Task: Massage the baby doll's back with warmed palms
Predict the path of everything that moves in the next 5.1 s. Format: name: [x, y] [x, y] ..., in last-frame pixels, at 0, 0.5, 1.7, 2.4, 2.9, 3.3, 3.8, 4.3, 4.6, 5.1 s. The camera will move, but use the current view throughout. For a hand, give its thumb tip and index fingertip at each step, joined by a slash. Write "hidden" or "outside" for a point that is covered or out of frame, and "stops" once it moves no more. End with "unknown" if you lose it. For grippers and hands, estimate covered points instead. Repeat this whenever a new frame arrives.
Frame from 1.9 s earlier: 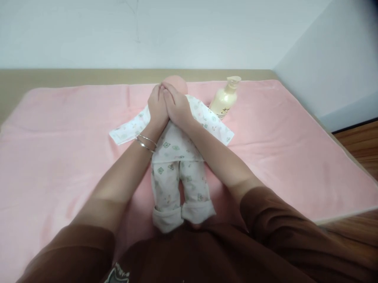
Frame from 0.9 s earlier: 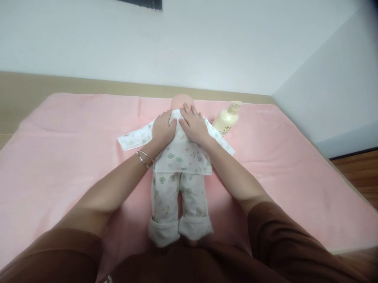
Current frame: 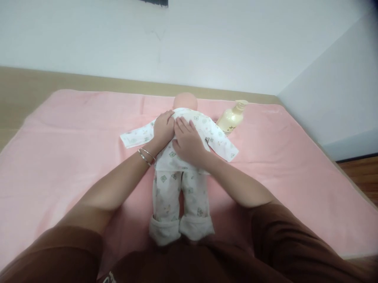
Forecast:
left hand: [170, 118]/[175, 114] [171, 119]/[176, 114] [170, 121]/[175, 114] [176, 122]/[177, 118] [180, 124]/[177, 116] [180, 124]/[178, 115] [180, 125]/[180, 118] [179, 119]/[181, 121] [181, 124]/[185, 121] [178, 119]/[179, 120]
right hand: [175, 139]/[172, 123] [176, 134]/[173, 120] [183, 123]/[188, 111] [187, 121]/[190, 115] [188, 125]/[188, 128] [188, 121]/[191, 117] [188, 121]/[192, 114] [184, 125]/[187, 124] [188, 119]/[194, 116] [186, 126]/[189, 123]

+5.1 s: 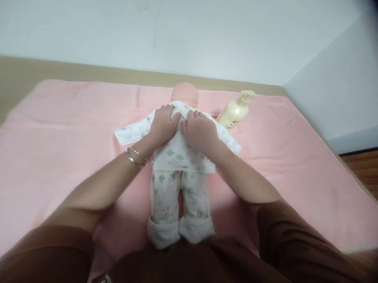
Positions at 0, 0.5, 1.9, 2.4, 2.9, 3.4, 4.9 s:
right hand: [184, 120]/[189, 117] [186, 113]/[192, 107] [181, 122]/[186, 115] [183, 117]/[190, 104] [184, 117]/[189, 105] [182, 120]/[186, 116] [198, 105]/[192, 99]

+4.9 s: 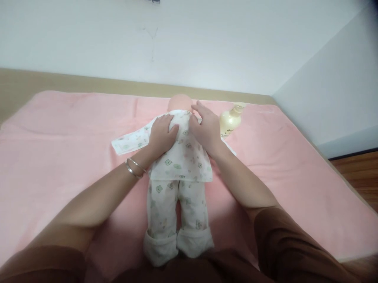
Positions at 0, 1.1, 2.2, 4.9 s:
left hand: [176, 125]/[175, 118] [175, 125]/[175, 118] [214, 81]/[222, 93] unknown
right hand: [194, 116]/[189, 109] [183, 129]/[176, 120] [233, 85]/[233, 74] unknown

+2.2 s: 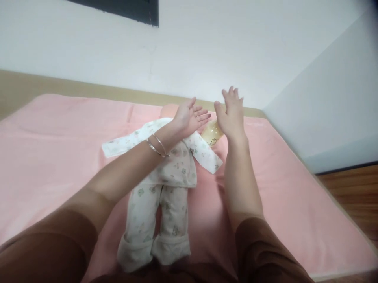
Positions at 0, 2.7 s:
right hand: [215, 100]/[218, 90] [159, 150]/[144, 53]

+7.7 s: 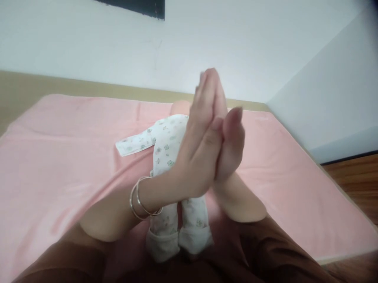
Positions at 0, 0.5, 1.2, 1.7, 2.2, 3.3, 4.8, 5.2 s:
left hand: [218, 114]/[228, 72] [184, 112]/[193, 111] [178, 126]/[183, 124] [175, 129]/[177, 122] [170, 128]/[175, 123] [171, 128]/[175, 123] [175, 130]/[173, 122] [175, 129]/[175, 124]
right hand: [229, 105]/[207, 60] [190, 109]/[183, 106] [184, 123]/[183, 115] [186, 128]/[184, 118] [173, 146]/[174, 130] [176, 142]/[174, 127] [182, 134]/[187, 123] [182, 136]/[188, 126]

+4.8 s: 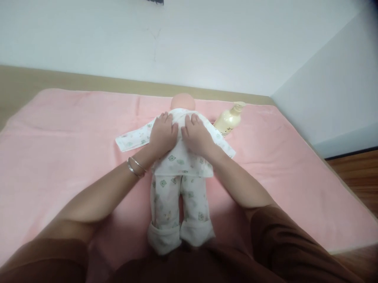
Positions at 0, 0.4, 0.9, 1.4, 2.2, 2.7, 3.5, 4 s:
left hand: [175, 125]/[173, 117] [176, 124]/[175, 119] [176, 126]/[177, 125] [175, 122]/[174, 120] [174, 122]/[175, 127] [176, 128]/[174, 121] [175, 126]/[172, 127] [179, 128]/[175, 128]
right hand: [183, 129]/[188, 117] [182, 131]/[189, 121] [183, 124]/[189, 115] [181, 130]/[188, 134] [181, 127]/[183, 126] [183, 123]/[187, 123] [182, 124]/[190, 119] [184, 125]/[190, 125]

